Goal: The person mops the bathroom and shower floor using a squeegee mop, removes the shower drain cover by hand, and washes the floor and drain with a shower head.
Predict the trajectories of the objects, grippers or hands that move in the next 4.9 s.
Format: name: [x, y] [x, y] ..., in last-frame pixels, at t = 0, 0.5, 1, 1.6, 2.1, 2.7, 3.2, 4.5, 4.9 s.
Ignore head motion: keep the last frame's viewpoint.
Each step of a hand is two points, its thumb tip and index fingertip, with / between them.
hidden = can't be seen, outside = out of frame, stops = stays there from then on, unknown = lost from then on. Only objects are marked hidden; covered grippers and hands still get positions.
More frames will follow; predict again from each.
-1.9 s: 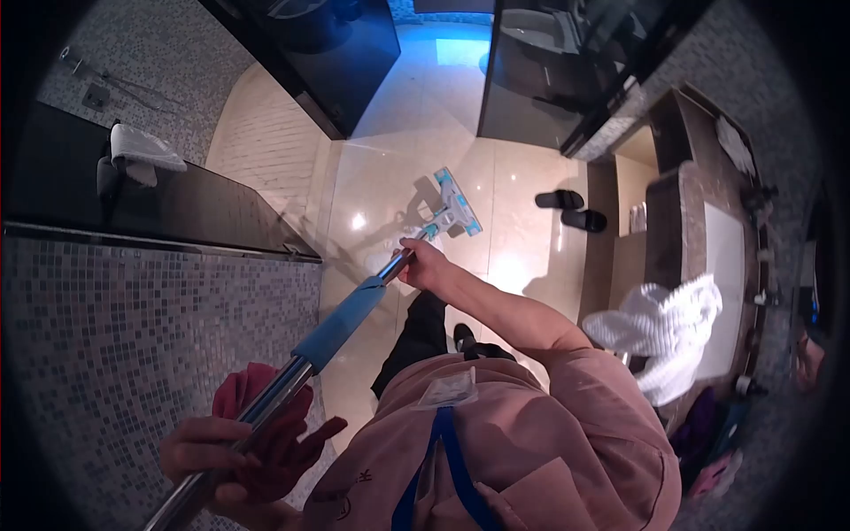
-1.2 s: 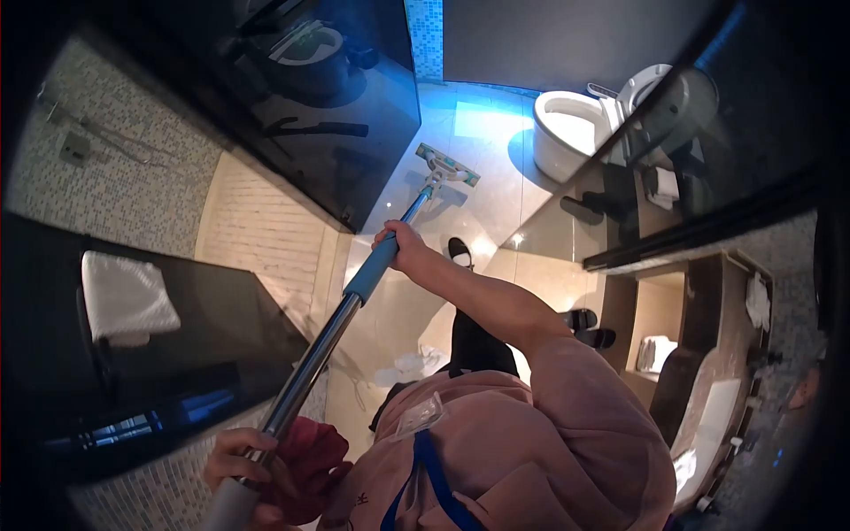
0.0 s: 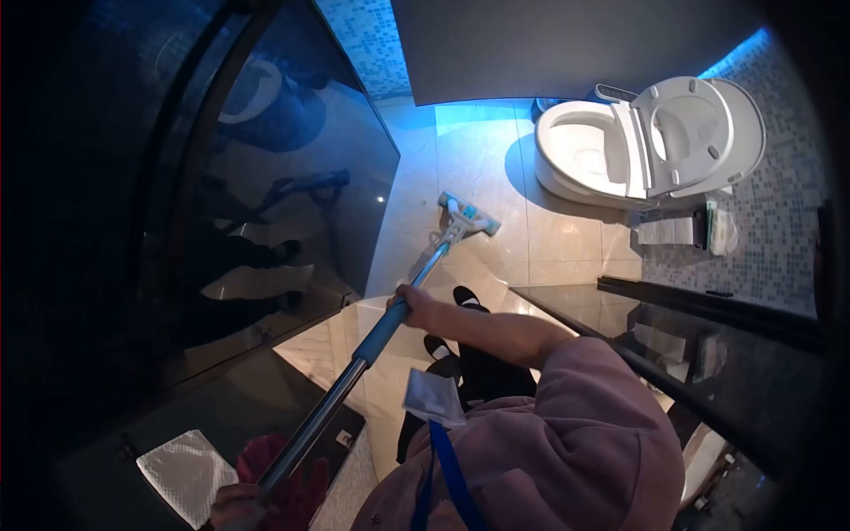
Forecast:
blue and silver squeegee mop: [381, 332] [481, 158] [493, 195] [507, 245] [329, 342] [386, 223] hidden [302, 503] [235, 484]
red cleaning cloth: [286, 478] [419, 310] [392, 312] [355, 313] [227, 506] [325, 414] hidden outside outside
left hand: [261, 529]/[253, 496] [361, 341]/[341, 320] unknown
right hand: [396, 284]/[398, 288] [480, 153]/[476, 158] unknown

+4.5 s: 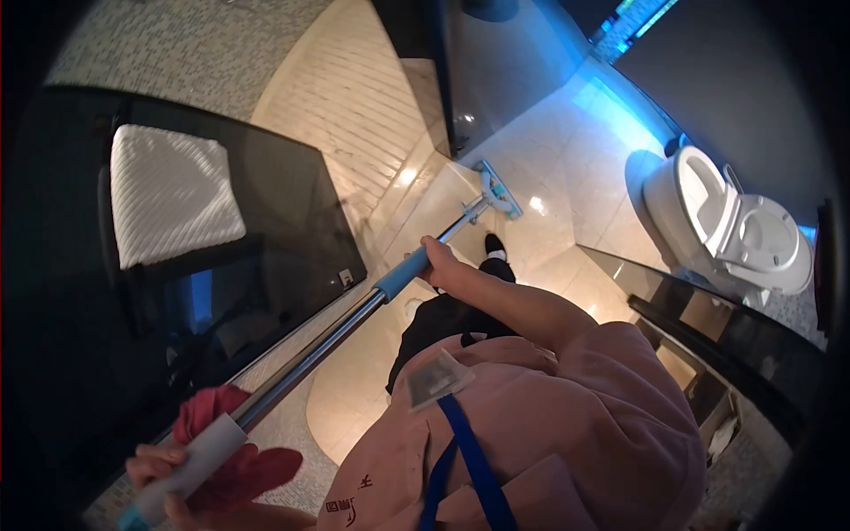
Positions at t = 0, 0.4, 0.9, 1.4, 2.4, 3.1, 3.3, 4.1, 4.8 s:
blue and silver squeegee mop: [402, 273] [309, 184] [233, 7] outside outside [301, 22] [290, 45] [299, 26] [296, 24]
red cleaning cloth: [234, 454] [84, 292] [101, 30] hidden outside outside [240, 9] outside outside
left hand: [168, 493]/[159, 462] [28, 328]/[32, 282] unknown
right hand: [420, 236]/[420, 243] [353, 181]/[348, 188] [292, 22]/[286, 22] outside outside outside outside outside outside

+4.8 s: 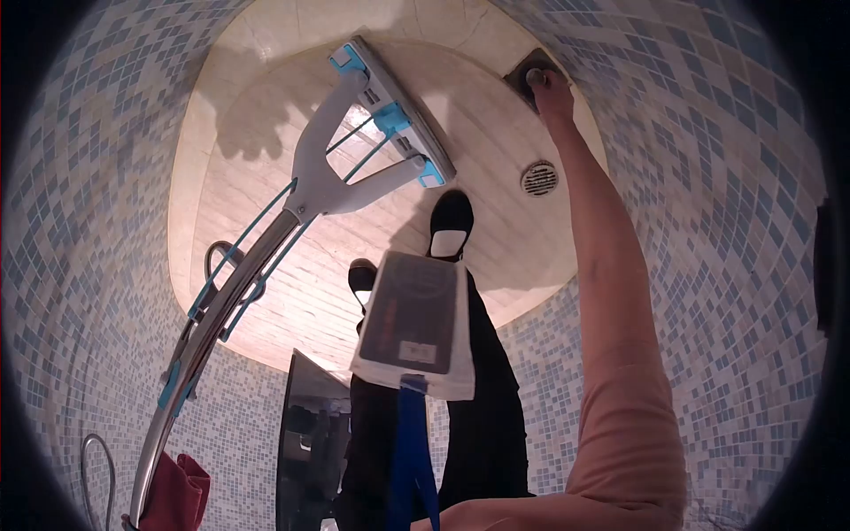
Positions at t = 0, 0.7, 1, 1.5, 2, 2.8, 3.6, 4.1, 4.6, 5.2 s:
blue and silver squeegee mop: [197, 348] [191, 343] [179, 334] outside outside outside outside outside outside outside
red cleaning cloth: [175, 494] [171, 490] [163, 482] outside outside outside outside outside outside outside
small round drain insert: [535, 77] [540, 100] [504, 159] stops
left hand: [128, 515]/[120, 501] [123, 509]/[117, 493] [121, 509]/[114, 492] outside unknown
right hand: [536, 74]/[542, 75] [544, 102]/[551, 100] [525, 164]/[524, 154] [495, 419]/[493, 412] [501, 480]/[500, 477] unknown

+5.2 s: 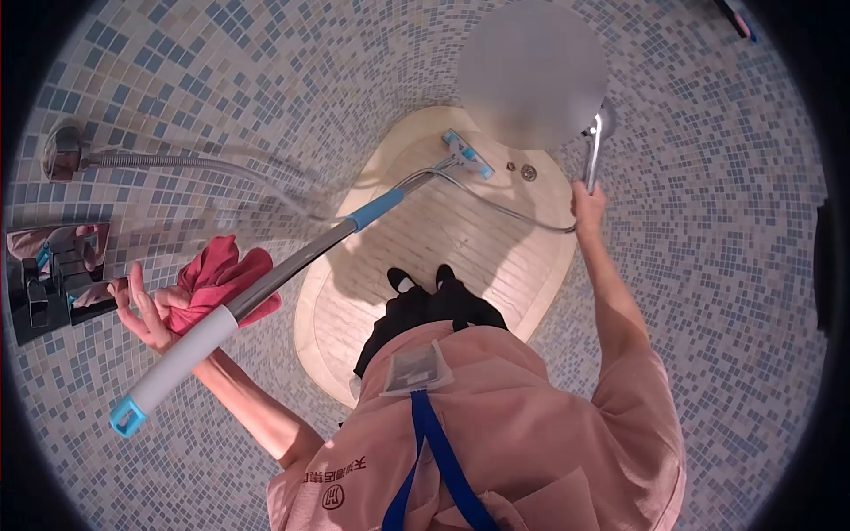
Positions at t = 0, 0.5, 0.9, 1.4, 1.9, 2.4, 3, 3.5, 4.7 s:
blue and silver squeegee mop: [376, 210] [437, 239] [451, 257] [430, 296] [373, 350] [428, 272] [468, 279] [433, 263] [416, 258]
red cleaning cloth: [223, 281] [272, 299] [370, 344] [281, 348] [216, 355] [260, 361] [384, 415] [355, 374] [408, 300]
chrome handheld shower head: [598, 130] [582, 145] [595, 152] [580, 144] [596, 133] [594, 139] [576, 131] [573, 134] [543, 141]
chrome faucet lever: [88, 300] [87, 302] [94, 300] [94, 300] [90, 318] [97, 319] stops
left hand: [139, 298]/[124, 282] [183, 261]/[140, 234] [378, 297]/[380, 286] [194, 305]/[180, 280] [113, 322]/[126, 298] [200, 331]/[200, 306] [431, 405]/[416, 395] [399, 346]/[396, 343] [426, 256]/[430, 260]
right hand: [575, 178]/[580, 189] [561, 189]/[567, 199] [568, 197]/[569, 204] [557, 190]/[559, 200] [570, 188]/[574, 189] [567, 186]/[570, 196] [549, 177]/[551, 185] [541, 178]/[543, 187] [526, 183]/[529, 191]

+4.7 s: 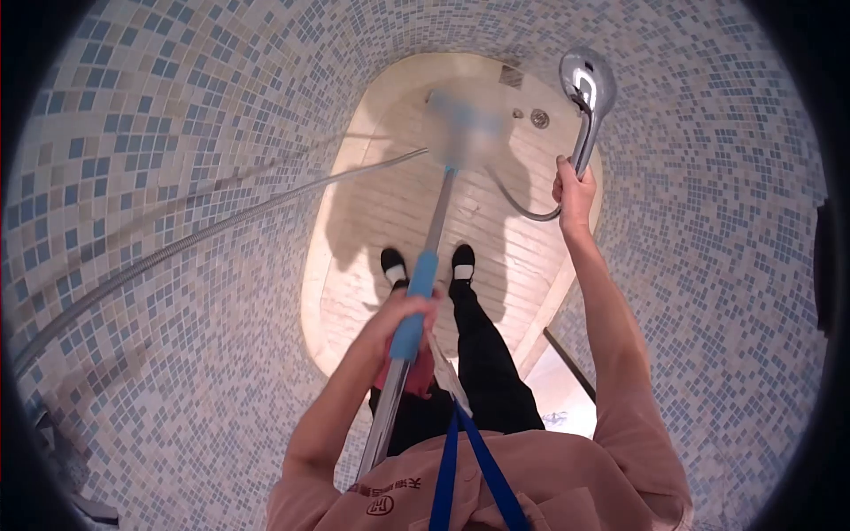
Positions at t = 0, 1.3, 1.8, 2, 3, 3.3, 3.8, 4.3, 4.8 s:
blue and silver squeegee mop: [416, 305] [435, 302] [452, 324] [460, 294] [439, 305] [458, 258] [448, 287] [429, 316] [450, 319]
red cleaning cloth: [414, 372] [354, 309] [478, 369] [403, 337] [458, 325] [409, 307] [428, 302] [393, 322] [462, 357]
chrome handheld shower head: [588, 93] [624, 81] [618, 105] [620, 95] [619, 88] [619, 92] [602, 82] [550, 52] [591, 76]
left hand: [430, 303]/[437, 299] [460, 302]/[431, 281] [462, 332]/[469, 325] [474, 296]/[476, 296] [455, 299]/[461, 298] [469, 265]/[470, 267] [459, 286]/[465, 283] [437, 319]/[443, 311] [453, 314]/[463, 309]
right hand: [562, 155]/[567, 166] [585, 134]/[588, 146] [583, 157]/[587, 168] [586, 148]/[590, 158] [583, 147]/[589, 159] [584, 149]/[589, 158] [572, 141]/[578, 152] [529, 99]/[536, 109] [568, 117]/[574, 129]

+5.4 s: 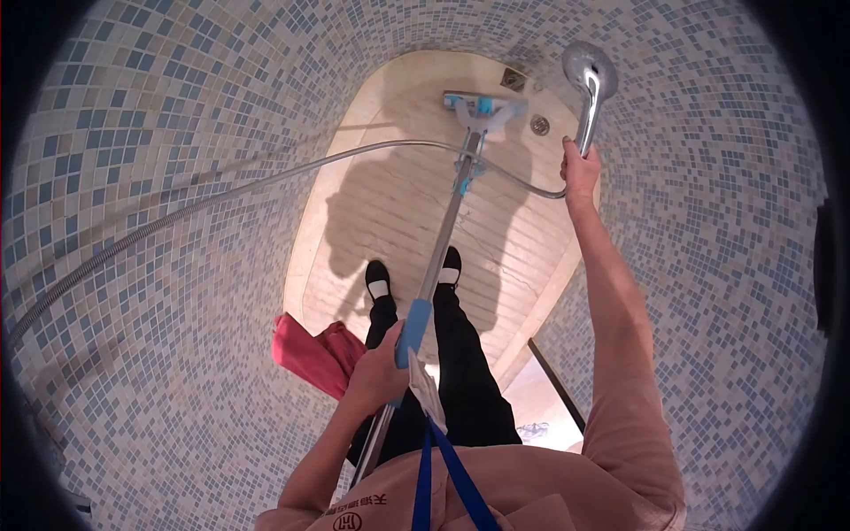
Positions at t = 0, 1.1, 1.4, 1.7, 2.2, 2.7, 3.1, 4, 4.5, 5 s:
blue and silver squeegee mop: [409, 342] [416, 334] [415, 330] [431, 292] [420, 323] [435, 285] [395, 334] [403, 294] [385, 281] [375, 288]
red cleaning cloth: [316, 354] [420, 380] [401, 318] [380, 306] [397, 296] [468, 304] [301, 333] [400, 357] [413, 315] [377, 334]
chrome handheld shower head: [590, 82] [595, 80] [602, 78] [601, 78] [599, 79] [608, 82] [616, 65] [582, 79] [578, 82] [567, 66]
left hand: [417, 361]/[404, 327] [436, 320]/[436, 319] [434, 318]/[434, 317] [443, 294]/[445, 290] [435, 314]/[435, 308] [430, 258]/[468, 264] [407, 336]/[392, 311] [414, 295]/[418, 304] [387, 286]/[404, 293] [376, 295]/[392, 300]

